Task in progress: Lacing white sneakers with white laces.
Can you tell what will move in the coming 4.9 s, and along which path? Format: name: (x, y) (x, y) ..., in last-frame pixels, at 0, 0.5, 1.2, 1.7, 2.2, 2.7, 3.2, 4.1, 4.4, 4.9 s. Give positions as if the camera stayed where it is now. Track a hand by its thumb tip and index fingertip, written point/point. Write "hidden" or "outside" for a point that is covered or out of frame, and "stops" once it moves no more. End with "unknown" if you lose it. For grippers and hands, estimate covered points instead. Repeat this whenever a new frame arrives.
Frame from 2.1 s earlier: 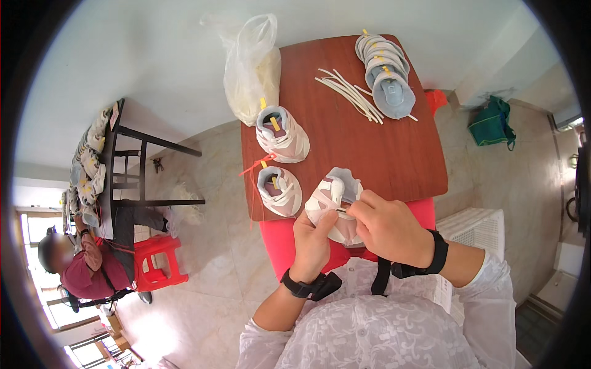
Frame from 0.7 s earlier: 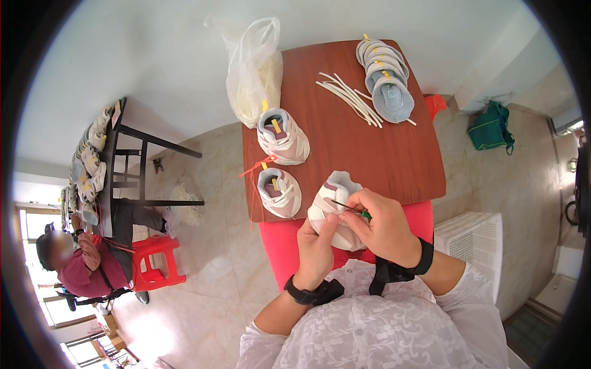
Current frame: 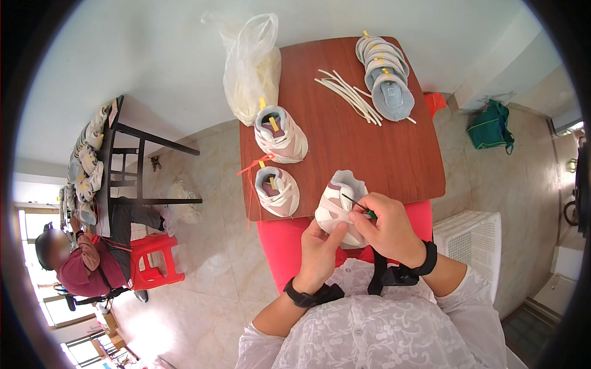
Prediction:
white and pink sneaker upper: (340, 206) (341, 207) (338, 210) (338, 208) (336, 199) (328, 201) (326, 197) (322, 193) (323, 197) (333, 199)
green-handled lacing awl: (363, 208) (361, 215) (356, 226) (355, 224) (345, 214) hidden hidden (342, 210) (335, 214) (343, 217)
white shoelace: (340, 212) (340, 215) (340, 218) (343, 218) (362, 201) (355, 200) (343, 199) (320, 199) (324, 204) (330, 218)
left hand: (343, 224)/(340, 208) (345, 223)/(345, 210) (337, 223)/(334, 209) (338, 224)/(335, 209) (335, 214)/(335, 203) (331, 211)/(332, 201) (330, 208)/(332, 198) (319, 206)/(326, 200) (326, 212)/(326, 204) (332, 216)/(332, 203)
right hand: (354, 217)/(361, 213) (354, 222)/(361, 216) (362, 229)/(368, 228) (364, 234)/(368, 232) (351, 223)/(356, 222) (341, 221)/(343, 217) (339, 211)/(342, 210) (347, 216)/(347, 210) (344, 230)/(347, 225) (350, 232)/(355, 231)

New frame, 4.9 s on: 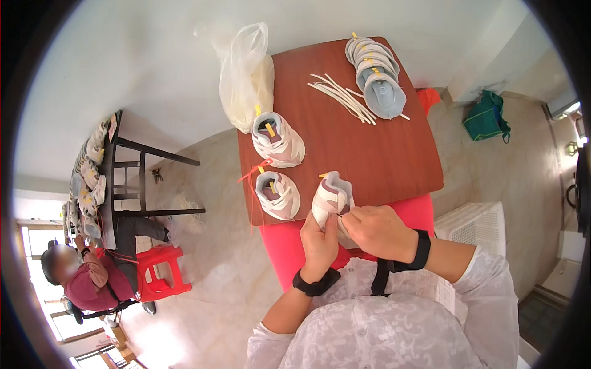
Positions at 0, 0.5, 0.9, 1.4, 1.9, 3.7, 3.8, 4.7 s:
white and pink sneaker upper: (332, 200) (333, 207) (334, 211) (337, 210) (333, 209) (338, 216) (338, 218) (321, 211)
green-handled lacing awl: (343, 217) (369, 212) (355, 219) (363, 210) (399, 215) (356, 222) (356, 222) (369, 216)
white shoelace: (331, 219) (337, 233) (338, 235) (343, 232) (353, 220) (350, 239) (350, 239) (338, 221)
left hand: (332, 217)/(332, 204) (322, 217)/(323, 203) (327, 225)/(328, 208) (332, 223)/(330, 205) (323, 222)/(320, 203) (340, 226)/(339, 213) (339, 226)/(339, 214) (315, 216)/(316, 204)
right hand: (351, 232)/(356, 229) (369, 216)/(363, 207) (348, 222)/(345, 213) (360, 212)/(366, 208) (390, 213)/(392, 209) (355, 227)/(359, 221) (356, 229)/(360, 223) (355, 220)/(359, 216)

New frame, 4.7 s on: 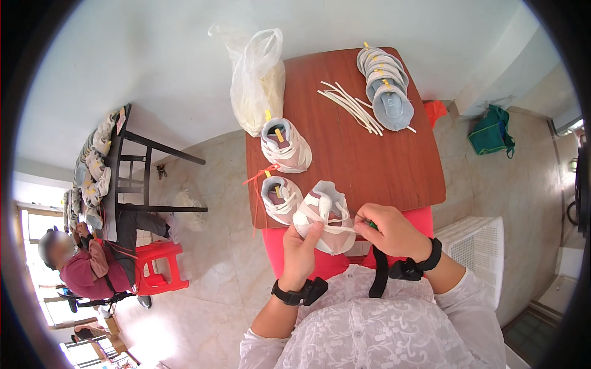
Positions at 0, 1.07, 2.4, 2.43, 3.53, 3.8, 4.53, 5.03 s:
white and pink sneaker upper: (324, 217) (324, 218) (347, 220) (347, 220) (340, 216) (337, 214) (335, 213) (338, 222)
green-handled lacing awl: (371, 224) (374, 229) (387, 221) (387, 221) (382, 220) (389, 223) (396, 220) (358, 222)
white shoelace: (340, 228) (336, 220) (360, 221) (360, 221) (354, 221) (352, 224) (352, 220) (341, 234)
left hand: (318, 222)/(319, 210) (317, 224)/(317, 209) (352, 241)/(348, 215) (352, 240)/(348, 216) (358, 236)/(355, 215) (353, 231)/(353, 215) (351, 234)/(348, 214) (358, 244)/(352, 217)
right hand: (357, 228)/(361, 224) (357, 236)/(365, 221) (370, 219)/(373, 224) (370, 219)/(374, 224) (365, 220)/(369, 225) (372, 224)/(372, 221) (378, 223)/(379, 215) (347, 231)/(348, 222)

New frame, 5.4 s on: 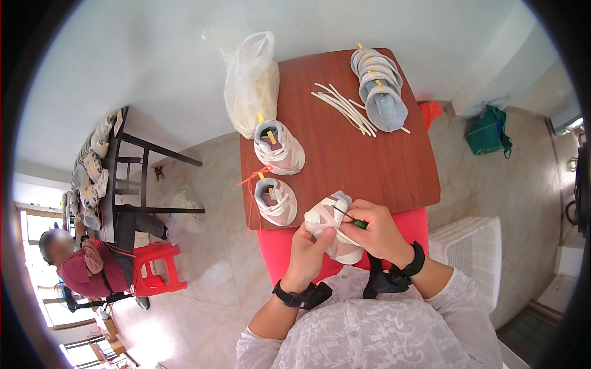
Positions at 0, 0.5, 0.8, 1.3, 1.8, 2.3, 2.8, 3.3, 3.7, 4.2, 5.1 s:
white and pink sneaker upper: (332, 224) (332, 223) (323, 213) (333, 229) (336, 228) (325, 228) (337, 227) (333, 223) (334, 228) stops
green-handled lacing awl: (355, 220) (352, 217) (374, 213) (364, 226) (370, 228) (366, 253) (371, 234) (370, 236) (371, 231) (373, 229) (365, 232)
white shoelace: (340, 232) (348, 246) (337, 230) (341, 230) (343, 239) (339, 241) (347, 240) (343, 241) (342, 245) (349, 241) (345, 237)
left hand: (331, 228)/(329, 213) (332, 232)/(330, 215) (316, 221)/(316, 205) (334, 235)/(329, 214) (338, 242)/(340, 225) (343, 238)/(334, 227) (354, 242)/(344, 233) (354, 241)/(343, 227) (354, 247)/(339, 228) (350, 244)/(342, 229) (356, 242)/(347, 223)
right hand: (343, 227)/(345, 222) (347, 224)/(354, 219) (351, 216)/(352, 208) (354, 233)/(357, 228) (360, 236)/(365, 234) (356, 254)/(356, 248) (356, 238)/(358, 234) (358, 239)/(361, 235) (356, 241)/(362, 241) (357, 242)/(361, 239) (352, 240)/(350, 231)

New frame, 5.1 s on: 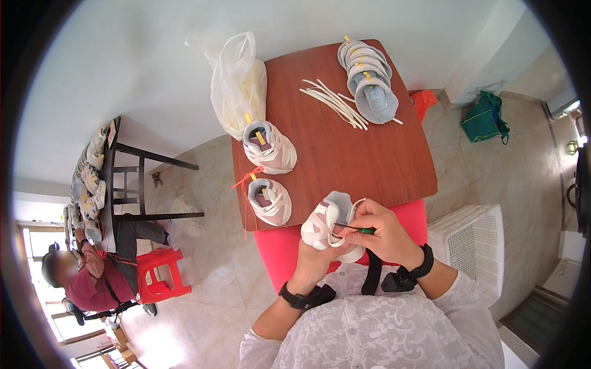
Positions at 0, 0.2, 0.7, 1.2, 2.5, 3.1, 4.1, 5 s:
white and pink sneaker upper: (331, 224) (330, 224) (314, 218) (311, 219) (318, 221) (316, 221) (317, 221) (324, 227)
green-handled lacing awl: (359, 229) (357, 228) (352, 238) (344, 236) (341, 239) (338, 237) (346, 234) (355, 232)
white shoelace: (339, 235) (336, 235) (321, 220) (322, 222) (326, 238) (325, 236) (331, 236) (335, 241)
left hand: (351, 240)/(341, 220) (350, 241)/(340, 218) (325, 232)/(314, 218) (325, 235)/(312, 223) (338, 240)/(326, 223) (337, 242)/(327, 228) (338, 238)/(323, 221) (344, 244)/(329, 218)
right hand: (346, 238)/(343, 229) (343, 239)/(339, 229) (357, 241)/(354, 235) (350, 242)/(347, 234) (343, 240)/(342, 235) (340, 241)/(340, 235) (346, 237)/(348, 232) (353, 238)/(351, 232)

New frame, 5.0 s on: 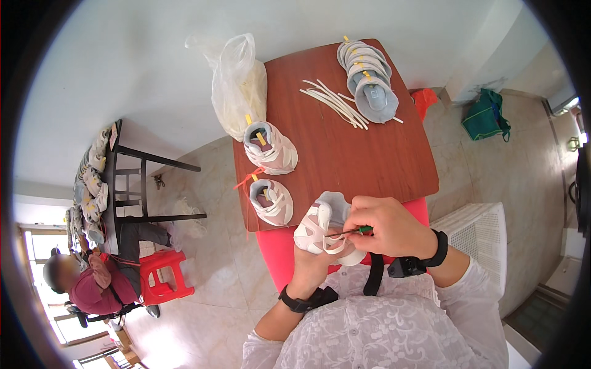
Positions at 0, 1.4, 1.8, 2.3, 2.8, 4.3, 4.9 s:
white and pink sneaker upper: (325, 226) (311, 220) (308, 220) (305, 223) (302, 226) (312, 215) (314, 216)
green-handled lacing awl: (356, 231) (347, 236) (342, 237) (342, 236) (339, 234) (334, 227) (337, 225)
white shoelace: (336, 240) (323, 229) (320, 230) (321, 232) (326, 231) (332, 229) (332, 229)
left hand: (345, 243)/(330, 218) (327, 234)/(311, 226) (325, 234)/(307, 226) (328, 236)/(311, 234) (328, 231)/(316, 234) (327, 227)/(322, 223) (323, 228)/(323, 221)
right hand: (354, 237)/(352, 232) (355, 240)/(358, 236) (350, 243)/(354, 240) (353, 247)/(358, 245) (349, 244)/(354, 241) (344, 229)/(344, 227) (334, 238)/(337, 235)

